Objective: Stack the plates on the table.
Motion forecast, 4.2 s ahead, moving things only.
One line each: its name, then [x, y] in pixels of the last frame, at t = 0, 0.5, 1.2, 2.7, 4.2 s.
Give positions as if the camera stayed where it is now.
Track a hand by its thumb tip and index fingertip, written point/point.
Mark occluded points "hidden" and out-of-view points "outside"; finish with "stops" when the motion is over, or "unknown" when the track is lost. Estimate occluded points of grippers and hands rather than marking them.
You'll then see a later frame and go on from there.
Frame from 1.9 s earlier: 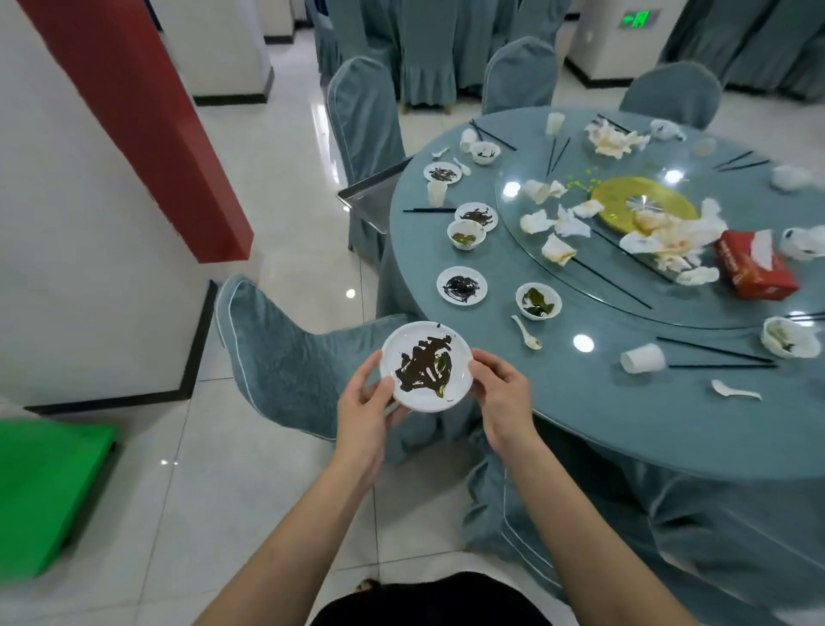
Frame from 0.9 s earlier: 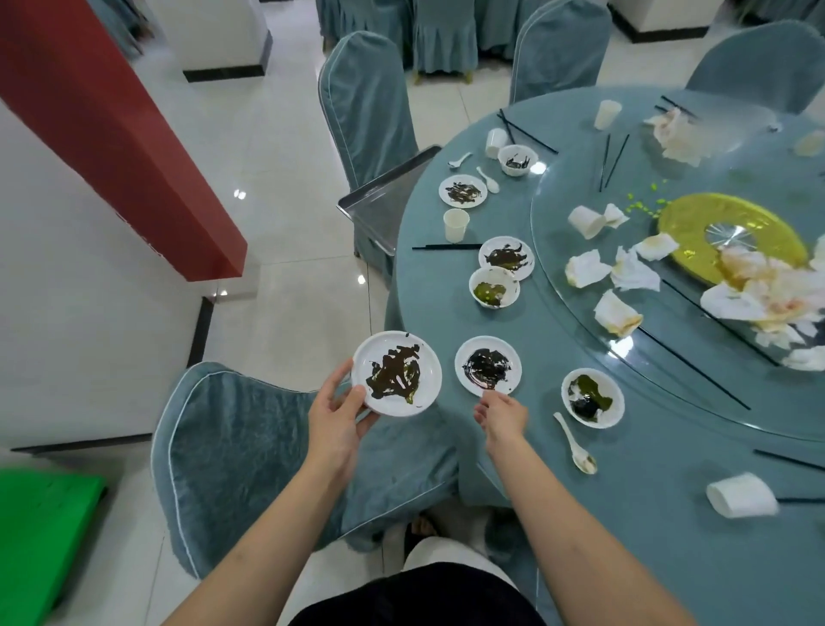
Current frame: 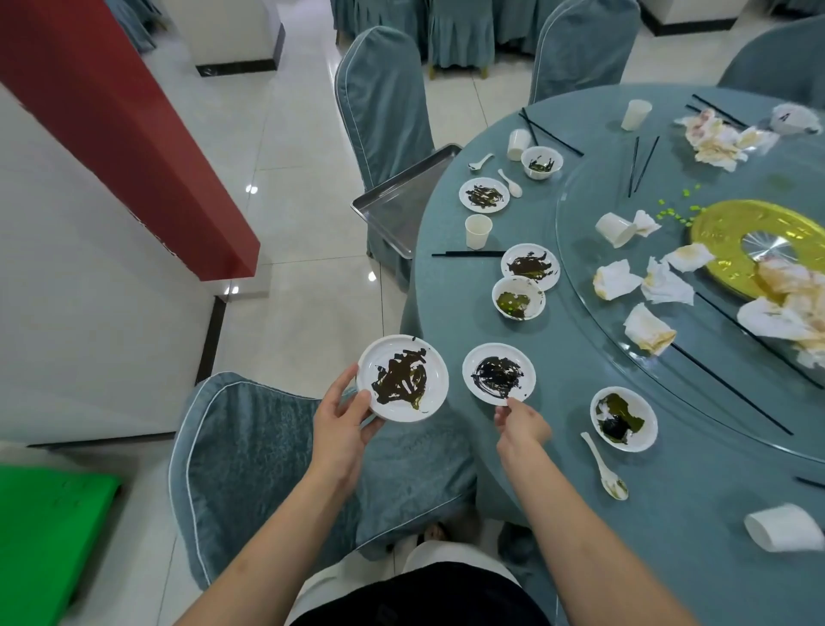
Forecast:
white plate with brown sauce streaks: [402, 378] [264, 396] hidden hidden hidden
white plate with black sauce: [499, 373] [351, 352] outside [139, 188] [369, 113]
left hand: [369, 394]/[361, 368] [231, 418]/[219, 387] outside [113, 201]/[119, 184] [350, 108]/[362, 99]
right hand: [504, 404]/[506, 405] [388, 373]/[387, 372] [74, 448]/[77, 444] [188, 198]/[190, 191] [389, 136]/[398, 136]

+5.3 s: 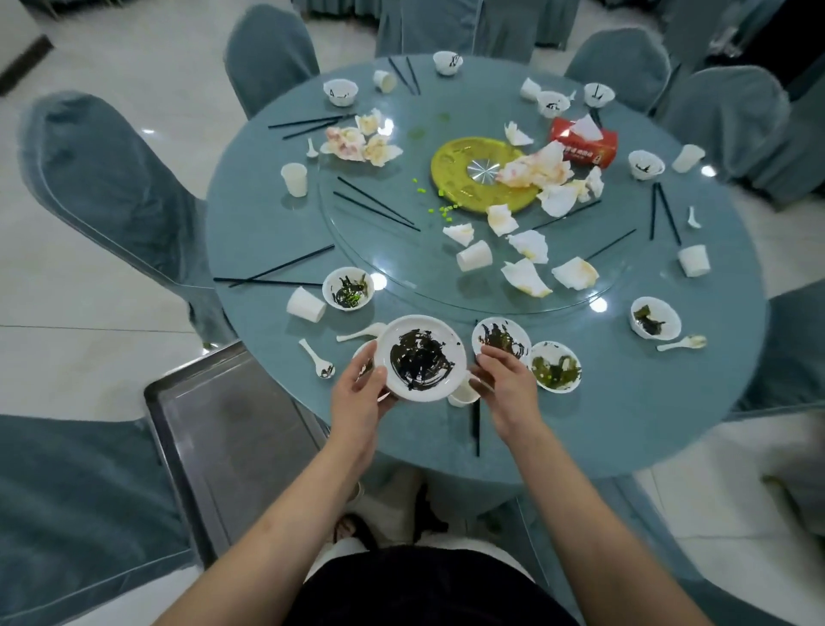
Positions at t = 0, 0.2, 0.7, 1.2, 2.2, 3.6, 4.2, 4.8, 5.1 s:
white plate with black sauce: [420, 358] [421, 352] [425, 346] [426, 336] [401, 328] hidden hidden hidden hidden
white plate with brown sauce patch: [501, 341] [501, 341] [502, 344] [495, 342] [440, 317] [378, 365] stops
left hand: [384, 371]/[378, 348] [386, 365]/[380, 343] [395, 358]/[389, 337] [398, 349]/[391, 328] [392, 334]/[384, 311] [350, 387]/[353, 375] [356, 384]/[361, 374] [361, 394]/[371, 382] [357, 399]/[367, 384]
right hand: [479, 361]/[479, 353] [497, 369]/[498, 368] [499, 374]/[502, 378] [498, 373]/[499, 373] [472, 331]/[466, 328] [410, 362]/[401, 353] [417, 358]/[405, 360] [418, 363]/[405, 364] [417, 364]/[405, 357]

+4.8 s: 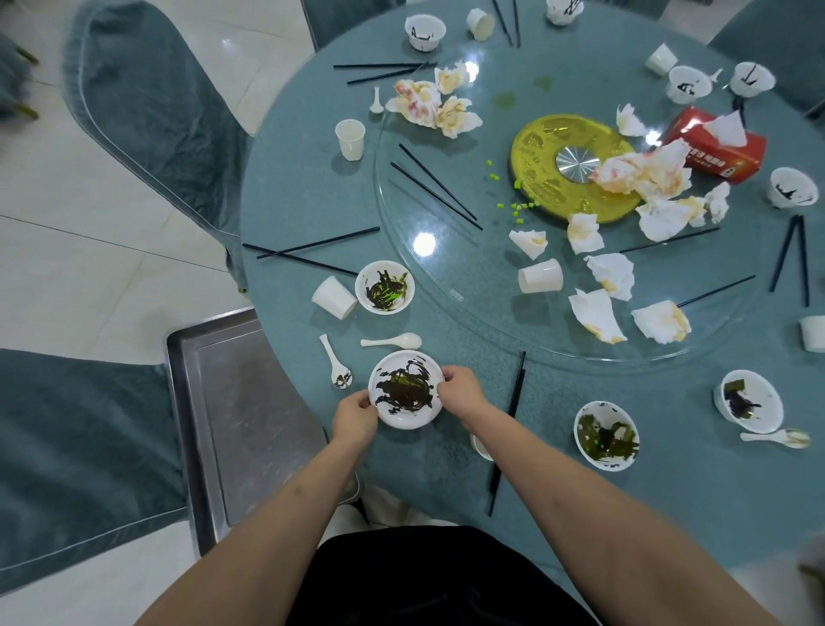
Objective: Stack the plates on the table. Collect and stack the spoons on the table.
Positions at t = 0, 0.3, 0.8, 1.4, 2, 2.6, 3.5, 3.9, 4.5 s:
white spoon with greenish stain: [394, 341] [394, 341] [394, 341] [390, 341] [386, 339] [328, 389] [250, 408] [234, 402] [240, 399]
white spoon with dark sauce: [335, 363] [335, 363] [335, 363] [335, 363] [335, 363] [335, 363] [335, 364] [330, 359] [315, 360]
left hand: [374, 415]/[388, 404] [369, 421]/[382, 406] [366, 416]/[383, 403] [348, 397]/[351, 383] [343, 392]/[347, 380] [310, 391]/[321, 392] [250, 432]/[265, 432] [234, 428]/[250, 426] [247, 422]/[260, 417]
right hand: [444, 395]/[429, 392] [443, 395]/[432, 384] [438, 391]/[432, 385] [409, 339]/[410, 332] [412, 340]/[409, 341] [368, 380]/[365, 376] [349, 387]/[345, 395] [336, 388]/[337, 392] [333, 350]/[330, 351]

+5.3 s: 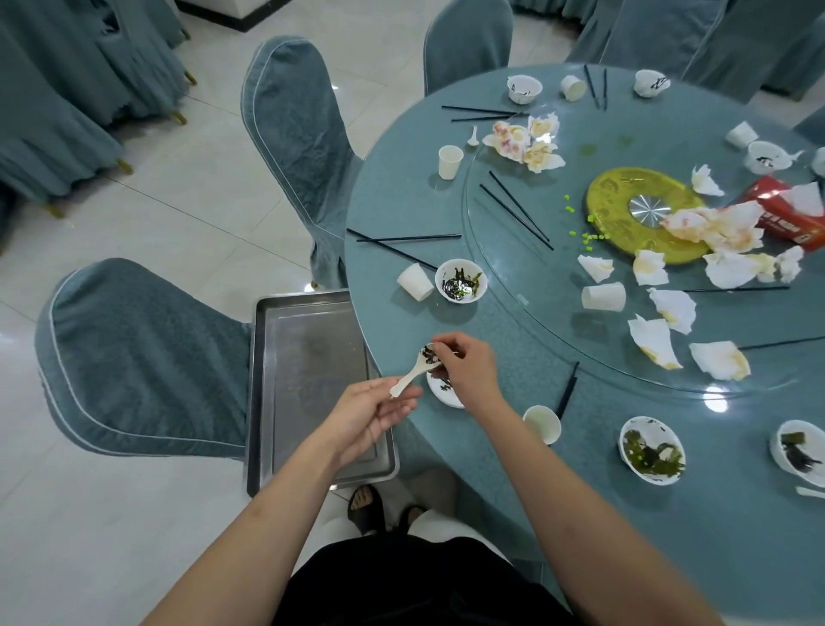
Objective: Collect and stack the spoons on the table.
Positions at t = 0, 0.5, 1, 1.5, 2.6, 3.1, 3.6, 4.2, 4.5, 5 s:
white spoon with dark sauce: [416, 369] [377, 379] [212, 391] outside outside outside [61, 67] [194, 15] [231, 3] outside
left hand: [399, 387]/[412, 384] [356, 405]/[365, 397] [181, 433]/[194, 417] outside outside outside [22, 63]/[30, 63] [163, 10]/[169, 10] outside outside
right hand: [439, 346]/[433, 345] [392, 358]/[387, 355] [219, 365]/[218, 366] outside outside outside [70, 54]/[69, 56] [206, 6]/[205, 12] outside/[242, 1] outside

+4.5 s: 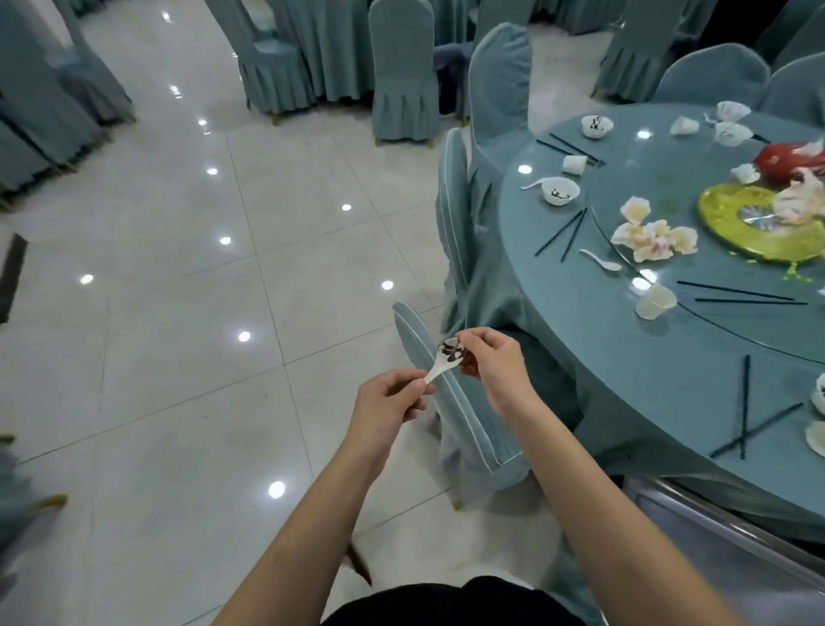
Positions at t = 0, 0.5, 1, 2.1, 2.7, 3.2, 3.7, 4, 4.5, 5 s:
white spoon with dark sauce: [445, 359] [372, 251] [372, 185] [461, 119] [538, 152] [572, 176] [572, 179] [571, 173] [573, 173] hidden
clean white spoon: [602, 262] [602, 262] [602, 262] [602, 262] [602, 262] [603, 261] [602, 273] [598, 273] [586, 209] [565, 188]
left hand: [418, 386]/[428, 379] [344, 264]/[352, 259] [350, 193]/[358, 191] [440, 122]/[446, 123] [514, 149]/[519, 152] [549, 174]/[554, 177] [551, 175]/[556, 180] [549, 170]/[553, 175] [550, 171]/[555, 174] [552, 162]/[556, 168]
right hand: [461, 338]/[454, 344] [393, 240]/[387, 243] [388, 177]/[382, 178] [479, 117]/[473, 114] [555, 155]/[552, 156] [605, 247]/[607, 247] [617, 261]/[616, 262] [613, 259]/[612, 263] [602, 189]/[601, 190] [583, 172]/[583, 170]

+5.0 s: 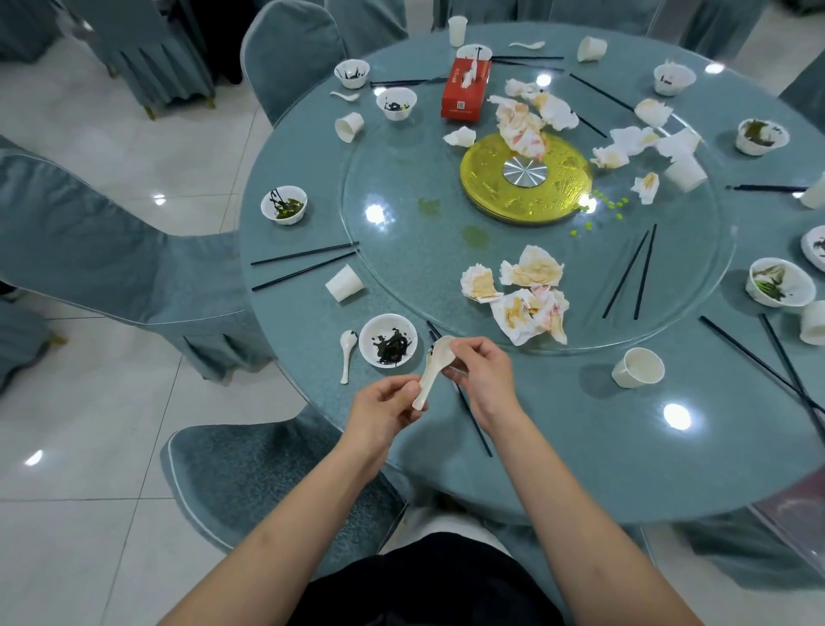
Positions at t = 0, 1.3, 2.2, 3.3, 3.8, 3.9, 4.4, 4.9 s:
clean white spoon: [434, 369] [278, 369] [249, 369] [220, 367] hidden hidden hidden hidden
white spoon with small dark spots: [347, 352] [349, 350] [347, 350] [224, 352] [230, 371] [232, 376] [218, 379] [98, 352]
left hand: [416, 389]/[422, 383] [256, 402]/[260, 392] [212, 399]/[220, 390] [194, 399]/[195, 386] [203, 422]/[205, 403] [202, 427]/[209, 408] [179, 438]/[189, 417] [31, 410]/[49, 390]
right hand: [451, 347]/[453, 351] [337, 380]/[337, 380] [335, 380]/[338, 377] [220, 386]/[213, 378] [213, 405]/[208, 408] [208, 412]/[205, 416] [188, 420]/[194, 416] [45, 387]/[53, 385]

